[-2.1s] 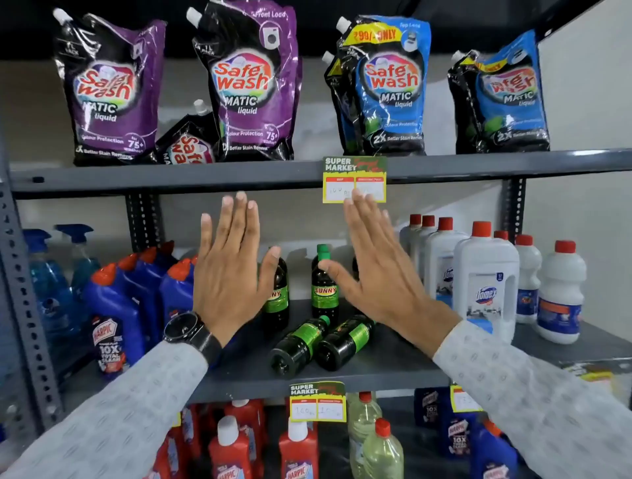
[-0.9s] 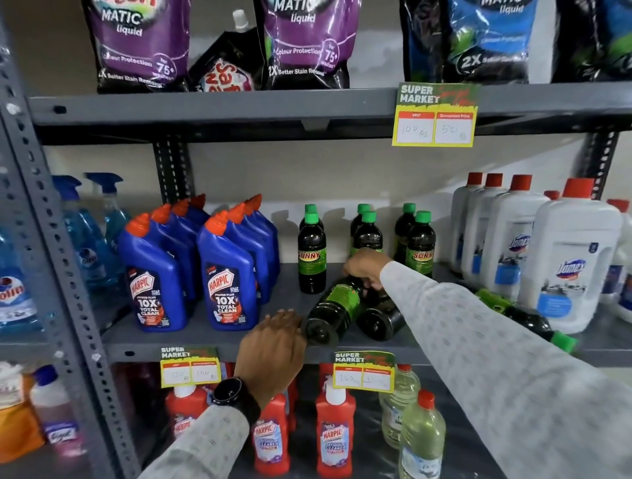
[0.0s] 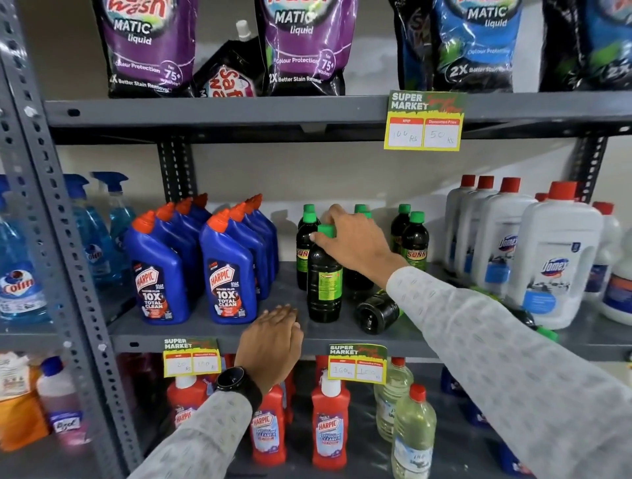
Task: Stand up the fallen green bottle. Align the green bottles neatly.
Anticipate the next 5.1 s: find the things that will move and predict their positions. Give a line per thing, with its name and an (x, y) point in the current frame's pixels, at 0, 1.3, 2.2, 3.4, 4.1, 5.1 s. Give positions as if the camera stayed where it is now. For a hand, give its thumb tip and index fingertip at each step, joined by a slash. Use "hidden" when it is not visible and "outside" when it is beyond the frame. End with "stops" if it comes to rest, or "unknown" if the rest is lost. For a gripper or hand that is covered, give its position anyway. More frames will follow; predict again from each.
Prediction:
dark bottle with green cap and label: (379, 310) (379, 310) (387, 304) (379, 284) (383, 275) (387, 275)
right hand: (313, 232)/(330, 220) (313, 259)/(330, 246) (411, 273)/(417, 273) (398, 250)/(406, 250) (377, 234)/(385, 228) (377, 311)/(387, 276)

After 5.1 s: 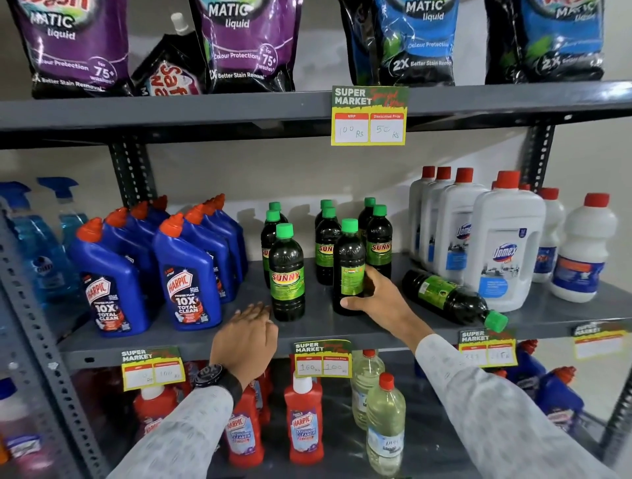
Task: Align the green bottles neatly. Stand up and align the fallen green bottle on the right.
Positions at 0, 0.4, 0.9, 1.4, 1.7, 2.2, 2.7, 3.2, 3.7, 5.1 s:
dark bottle with green cap and label: (451, 298) (451, 298) (451, 298) (451, 298) (451, 298) (445, 297) (430, 254) (407, 268) stops
right hand: (341, 306)/(351, 270) (338, 307)/(355, 271) (340, 304)/(356, 268) (342, 306)/(365, 274) (372, 282)/(389, 265) (470, 310)/(494, 314) (446, 226)/(470, 241) (391, 235)/(417, 233) (412, 248)/(407, 223) (404, 244)/(421, 232)

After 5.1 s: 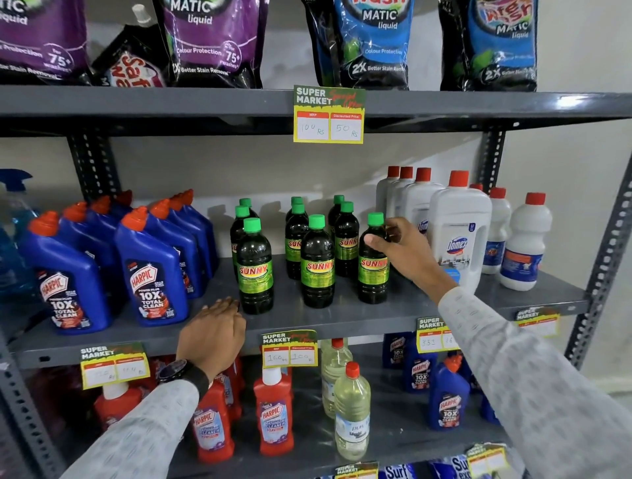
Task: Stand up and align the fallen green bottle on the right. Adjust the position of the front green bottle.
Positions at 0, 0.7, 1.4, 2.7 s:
dark bottle with green cap and label: (255, 269) (254, 268) (235, 271) (236, 272)
dark bottle with green cap and label: (317, 264) (315, 263) (298, 267) (300, 267)
left hand: (237, 312)/(233, 304) (265, 305)/(248, 275) (247, 308)/(233, 278) (310, 305)/(289, 271)
right hand: (367, 238)/(383, 227) (306, 292)/(334, 264) (292, 297)/(314, 268) (358, 299)/(374, 269)

